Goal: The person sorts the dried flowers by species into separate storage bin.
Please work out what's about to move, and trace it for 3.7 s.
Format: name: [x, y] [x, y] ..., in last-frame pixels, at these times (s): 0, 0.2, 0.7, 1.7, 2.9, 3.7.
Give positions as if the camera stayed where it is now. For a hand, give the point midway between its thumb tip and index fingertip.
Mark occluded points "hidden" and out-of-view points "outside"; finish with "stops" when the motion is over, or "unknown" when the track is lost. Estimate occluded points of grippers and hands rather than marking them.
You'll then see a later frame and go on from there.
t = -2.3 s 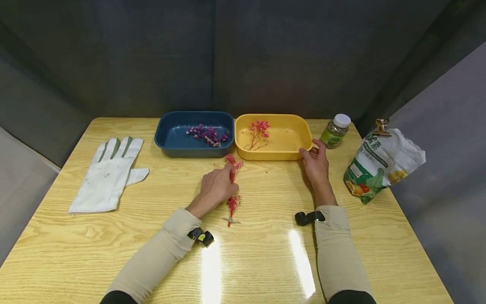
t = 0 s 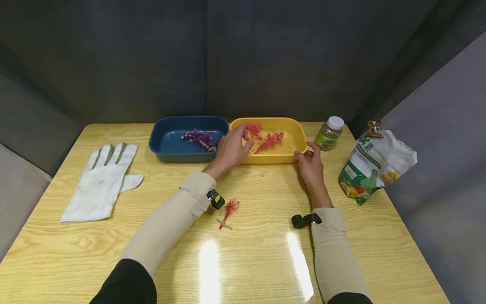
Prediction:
small red dried flower sprig: [229, 210] [229, 210] [229, 210] [229, 210] [232, 191] [245, 155]
left hand: [259, 135] [259, 140] [255, 157] [244, 186] [240, 189] [252, 155]

